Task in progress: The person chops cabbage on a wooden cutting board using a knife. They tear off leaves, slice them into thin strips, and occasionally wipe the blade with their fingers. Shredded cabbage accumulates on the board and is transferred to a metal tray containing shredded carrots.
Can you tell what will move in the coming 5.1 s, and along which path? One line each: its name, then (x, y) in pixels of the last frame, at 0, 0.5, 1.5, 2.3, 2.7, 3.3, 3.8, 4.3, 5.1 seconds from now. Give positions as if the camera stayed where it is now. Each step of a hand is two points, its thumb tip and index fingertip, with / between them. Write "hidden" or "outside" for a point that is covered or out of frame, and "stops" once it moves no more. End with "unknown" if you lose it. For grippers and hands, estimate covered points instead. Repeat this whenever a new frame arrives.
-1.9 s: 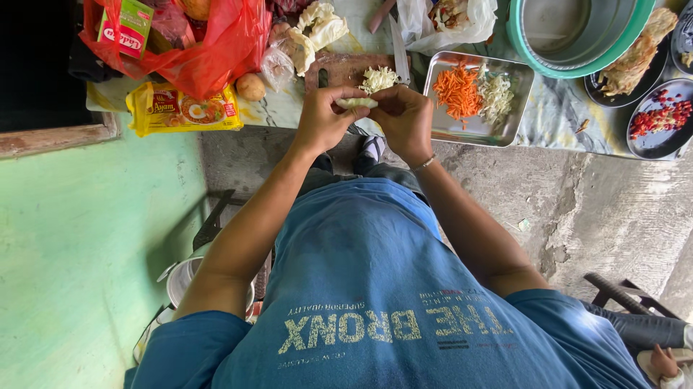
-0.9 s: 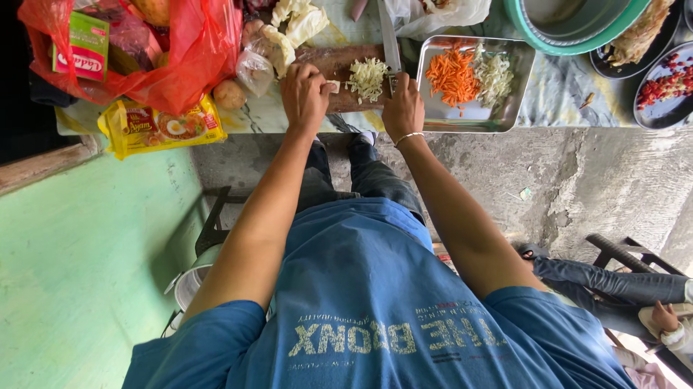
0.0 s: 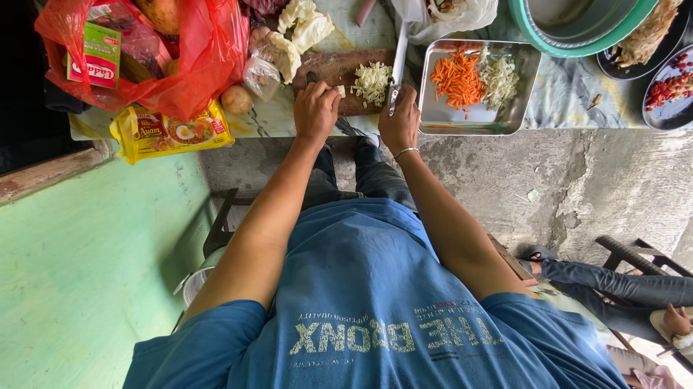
kitchen knife: (398, 63) (371, 82) (364, 86) (355, 89) (353, 87) (356, 94) (350, 90) (356, 101) (348, 99)
right hand: (389, 106)/(403, 87) (381, 120)/(384, 95) (376, 130)/(374, 101) (368, 130)/(366, 102) (366, 128)/(364, 100) (373, 138)/(371, 110) (366, 129)/(362, 102) (375, 139)/(372, 111) (366, 134)/(361, 108)

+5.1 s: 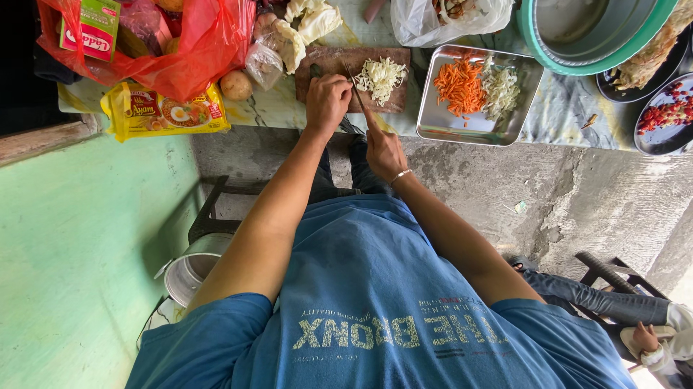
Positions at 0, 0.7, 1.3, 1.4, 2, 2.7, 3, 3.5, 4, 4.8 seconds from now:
right hand: (369, 131)/(366, 104) (371, 140)/(369, 113) (375, 136)/(372, 109) (381, 136)/(379, 109) (365, 130)/(362, 104) (373, 138)/(370, 112) (369, 133)/(364, 108) (385, 139)/(383, 113) (372, 135)/(369, 108) (373, 135)/(368, 110)

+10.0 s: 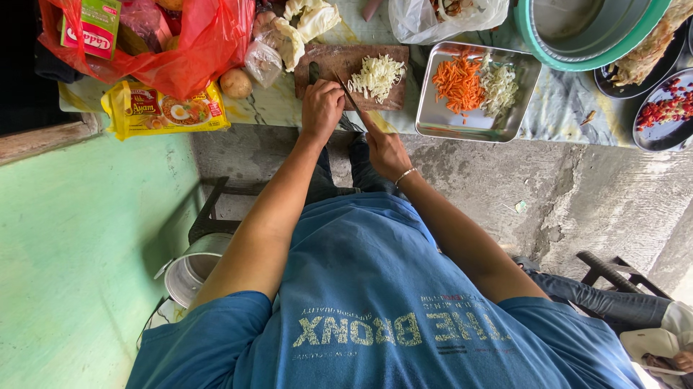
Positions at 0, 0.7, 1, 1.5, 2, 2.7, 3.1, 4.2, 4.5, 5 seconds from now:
kitchen knife: (350, 98) (354, 101) (347, 96) (363, 94) (376, 95) (391, 97) (395, 95) (398, 81) (425, 73) outside
large pale cabbage leaf: (302, 6) (302, 6) (302, 6) (302, 6) (302, 6) (302, 6) (302, 6) outside (362, 4) (438, 19)
left hand: (341, 98)/(341, 94) (337, 103)/(336, 98) (337, 103)/(336, 96) (340, 113)/(343, 103) (358, 95)/(356, 77) (344, 95)/(364, 59) (354, 79)/(355, 57) outside (373, 24)/(360, 3) (433, 69)/(427, 26)
right hand: (368, 134)/(363, 111) (372, 135)/(366, 110) (368, 133)/(362, 107) (379, 131)/(377, 105) (391, 138)/(383, 113) (409, 134)/(395, 111) (410, 134)/(401, 113) (406, 123)/(415, 87) (407, 96)/(407, 87) (437, 59)/(441, 48)

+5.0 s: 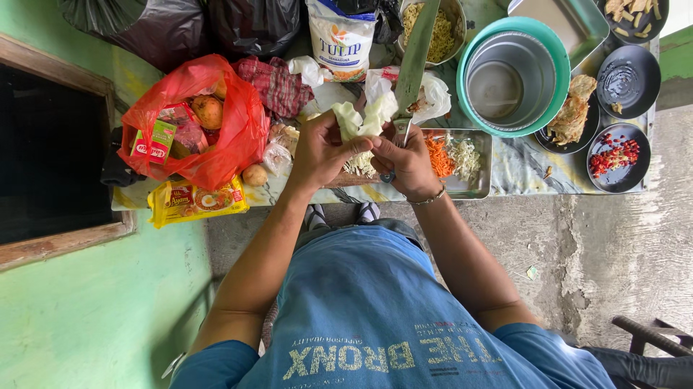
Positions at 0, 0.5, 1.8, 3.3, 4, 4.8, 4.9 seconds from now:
kitchen knife: (413, 67) (433, 70) (395, 87) (380, 93) (425, 87) (405, 93) (404, 91)
large pale cabbage leaf: (364, 117) (358, 143) (341, 145) (338, 145) (355, 136) (355, 139) (360, 132)
left hand: (370, 144)/(364, 122) (366, 154)/(363, 143) (366, 161)/(343, 137) (342, 140)/(334, 124) (348, 145)/(343, 136) (359, 153)/(354, 136) (354, 148)/(351, 139)
right hand: (376, 140)/(378, 134) (375, 149)/(383, 134) (357, 165)/(367, 141) (353, 176)/(364, 155) (384, 138)/(388, 140) (361, 152)/(363, 148) (363, 155)/(365, 143)

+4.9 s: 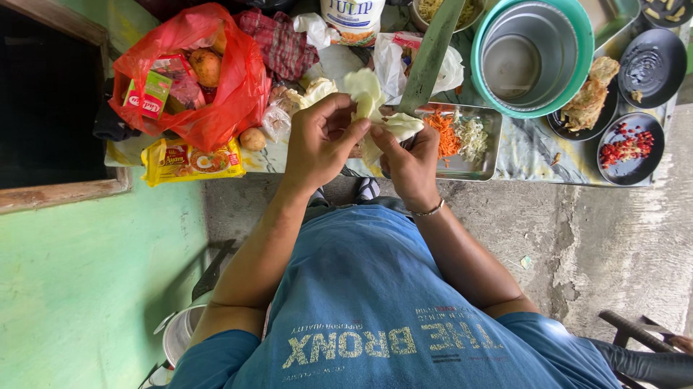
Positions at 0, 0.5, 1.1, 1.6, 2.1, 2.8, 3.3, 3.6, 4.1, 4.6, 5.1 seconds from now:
kitchen knife: (426, 65) (410, 66) (419, 55) (408, 57) (410, 63) (392, 65) (394, 63) (413, 61) (422, 68) (424, 72) (429, 70)
large pale cabbage leaf: (376, 106) (368, 118) (378, 119) (377, 130) (375, 143) (368, 118) (357, 118) (361, 149) (377, 153) (370, 160) (371, 151)
left hand: (368, 123)/(365, 113) (353, 117)/(356, 112) (369, 129)/(364, 116) (376, 137)/(366, 124) (380, 152)/(371, 143) (369, 119)/(363, 114) (357, 105)/(348, 99) (377, 136)/(374, 121) (374, 136)/(376, 122) (371, 139)/(373, 131) (374, 139)/(378, 122)
right hand: (376, 131)/(379, 118) (377, 136)/(377, 117) (380, 125)/(382, 123) (379, 141)/(380, 133) (384, 142)/(388, 133) (374, 149)/(386, 131) (373, 145)/(378, 130) (378, 130)/(387, 123) (380, 131)/(386, 128) (388, 141)/(386, 132) (384, 134)/(392, 130)

